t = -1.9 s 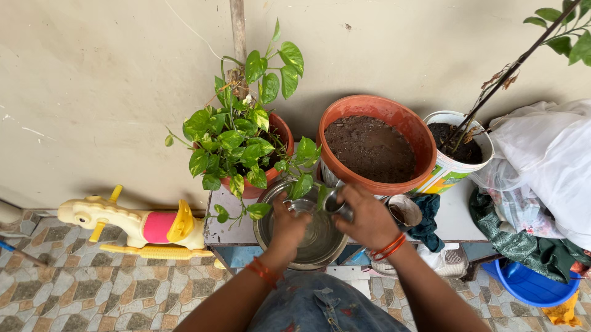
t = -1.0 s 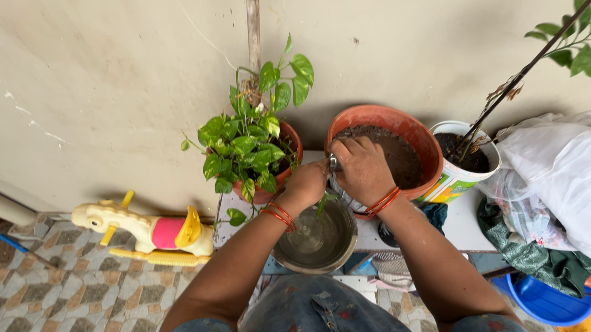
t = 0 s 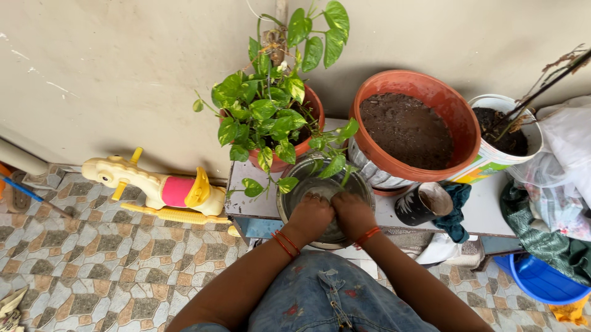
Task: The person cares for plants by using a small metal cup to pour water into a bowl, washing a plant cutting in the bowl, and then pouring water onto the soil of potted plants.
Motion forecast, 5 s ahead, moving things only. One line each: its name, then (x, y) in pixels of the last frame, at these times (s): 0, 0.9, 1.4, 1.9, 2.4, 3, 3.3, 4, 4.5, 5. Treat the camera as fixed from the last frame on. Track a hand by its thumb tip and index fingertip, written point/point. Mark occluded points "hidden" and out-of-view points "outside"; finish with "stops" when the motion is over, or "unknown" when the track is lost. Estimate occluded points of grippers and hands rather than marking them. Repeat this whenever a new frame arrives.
small metal cup: (360, 177) (351, 196) (320, 81) (304, 51) (296, 54) (338, 201) (324, 208) (330, 209) (367, 170) (348, 156)
left hand: (329, 216)/(326, 216) (323, 192)/(332, 180) (321, 161)/(329, 147) (310, 173)/(316, 157) (322, 180)/(328, 166) (316, 217)/(319, 211) (274, 205)/(272, 195) (289, 173)/(295, 168) (306, 154)/(317, 154) (310, 169)/(322, 170)
right hand: (338, 210)/(332, 202) (350, 216)/(358, 208) (310, 96)/(330, 81) (298, 69)/(310, 33) (300, 64)/(288, 28) (336, 214)/(338, 202) (322, 218)/(323, 212) (329, 226)/(335, 217) (360, 190)/(371, 183) (347, 176)/(350, 166)

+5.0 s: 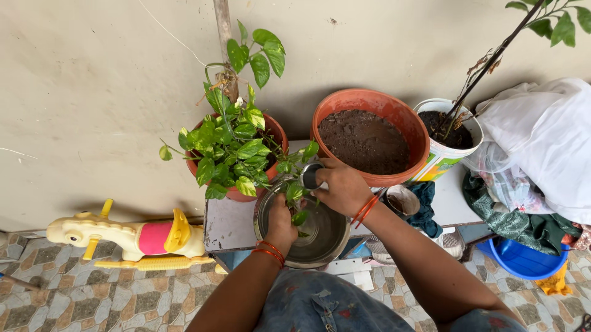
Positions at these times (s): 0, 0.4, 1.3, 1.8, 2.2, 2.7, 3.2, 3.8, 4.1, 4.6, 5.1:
small metal cup: (314, 176) (315, 174) (310, 188) (306, 188) (303, 188) (305, 209) (307, 224) (301, 235) (316, 218) (317, 210) (312, 199)
left hand: (284, 194)/(295, 192) (286, 195)/(298, 194) (281, 190)/(296, 191) (284, 192)/(297, 189) (287, 192)/(298, 193) (274, 195)/(291, 199) (273, 194)/(261, 199) (258, 205)/(272, 201) (285, 202)/(291, 199) (294, 206)/(293, 209) (298, 224)/(293, 218)
right hand: (316, 195)/(317, 186) (317, 191)/(321, 182) (315, 208)/(313, 193) (313, 209)/(311, 194) (311, 204)/(308, 190) (314, 218)/(309, 207) (312, 233)/(310, 230) (308, 248)/(307, 241) (319, 234)/(323, 228) (320, 226)/(322, 214) (318, 213)/(316, 200)

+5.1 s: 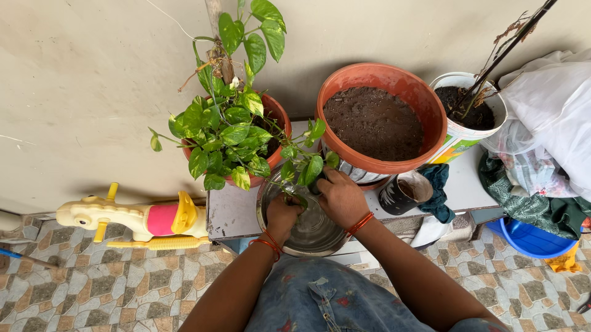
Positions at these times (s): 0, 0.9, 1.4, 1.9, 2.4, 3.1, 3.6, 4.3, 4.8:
small metal cup: (317, 185) (331, 211) (338, 212) (340, 202) (342, 202) (327, 181) (323, 188) (326, 183) (328, 203)
left hand: (303, 209)/(298, 203) (313, 182)/(309, 171) (317, 178)/(317, 167) (315, 177)/(309, 171) (318, 174)/(320, 166) (303, 188)/(295, 180) (306, 190)/(298, 182) (312, 188)/(314, 185) (308, 193)/(297, 180)
right hand: (323, 199)/(321, 186) (334, 226)/(336, 217) (341, 230)/(344, 222) (342, 217)/(345, 207) (344, 218)/(348, 207) (330, 197)/(331, 170) (328, 202)/(325, 176) (330, 195)/(324, 174) (336, 208)/(326, 191)

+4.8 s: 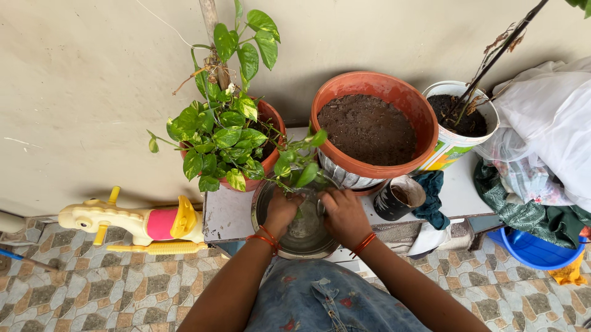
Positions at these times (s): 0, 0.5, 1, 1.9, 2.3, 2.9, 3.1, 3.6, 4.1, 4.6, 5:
small metal cup: (322, 207) (322, 208) (322, 209) (334, 204) (336, 206) (335, 202) (330, 198) (284, 109) (247, 71) (240, 74) (273, 101)
left hand: (304, 197)/(293, 185) (297, 204)/(268, 186) (294, 194)/(289, 188) (259, 81)/(272, 94) (226, 80)/(234, 78) (222, 86)/(213, 77) (271, 124)/(230, 104) (287, 181)/(284, 162) (296, 205)/(293, 187) (301, 210)/(301, 193) (303, 212)/(302, 195)
right hand: (330, 212)/(320, 195) (303, 228)/(296, 216) (323, 229)/(328, 220) (333, 220)/(337, 214) (335, 220)/(341, 215) (334, 220)/(339, 212) (329, 216)/(336, 208) (276, 125)/(295, 113) (244, 89)/(255, 54) (241, 93)/(245, 53) (264, 117)/(290, 74)

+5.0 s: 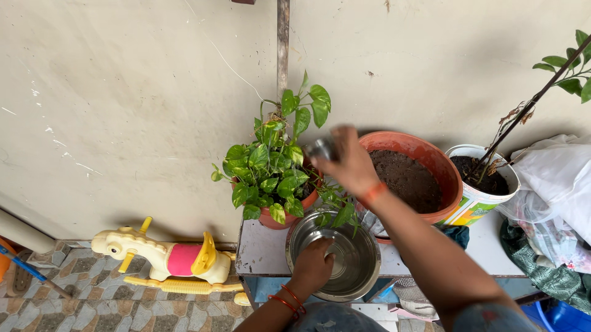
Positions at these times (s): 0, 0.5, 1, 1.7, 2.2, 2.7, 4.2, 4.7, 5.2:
small metal cup: (321, 150) (329, 215) (335, 262) (352, 262) (359, 251) (371, 242) (367, 224) (356, 209) (352, 211)
leafy pothos vine: (338, 207) (338, 207) (338, 207) (339, 194) (329, 201) (326, 201) (329, 205) (330, 198) (329, 206)
left hand: (333, 255)/(332, 238) (322, 265)/(323, 261) (320, 240)/(320, 232) (334, 211)/(332, 197) (324, 193)/(326, 193) (321, 209)/(319, 202) (327, 234)/(309, 212) (334, 209)/(335, 207) (335, 225)/(327, 217)
right hand: (312, 162)/(337, 130) (336, 268)/(333, 255) (337, 277)/(334, 270) (350, 280)/(356, 273) (358, 271)/(363, 262) (367, 259)/(376, 253) (362, 237)/(375, 220) (352, 221)/(360, 199) (351, 226)/(354, 202)

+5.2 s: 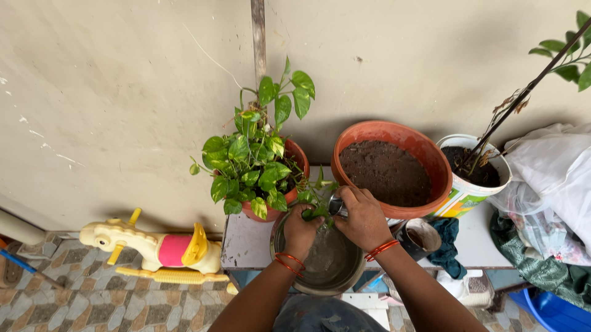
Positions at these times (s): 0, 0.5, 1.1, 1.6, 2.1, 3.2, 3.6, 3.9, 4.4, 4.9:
small metal cup: (337, 205) (328, 206) (322, 237) (317, 258) (358, 224) (361, 213) (356, 248) (352, 248) (335, 240) (281, 188)
left hand: (322, 218)/(314, 209) (317, 227)/(317, 212) (307, 245)/(302, 222) (307, 242)/(307, 232) (337, 189)/(334, 155) (333, 222)/(332, 223) (336, 258)/(333, 256) (321, 259)/(326, 249) (254, 230)/(238, 217) (265, 191)/(241, 159)
right hand: (336, 220)/(339, 196) (336, 214)/(327, 194) (330, 260)/(324, 245) (322, 275)/(318, 266) (356, 246)/(363, 234) (360, 227)/(369, 220) (354, 265)/(362, 258) (346, 266)/(361, 260) (328, 257)/(343, 239) (271, 203)/(290, 180)

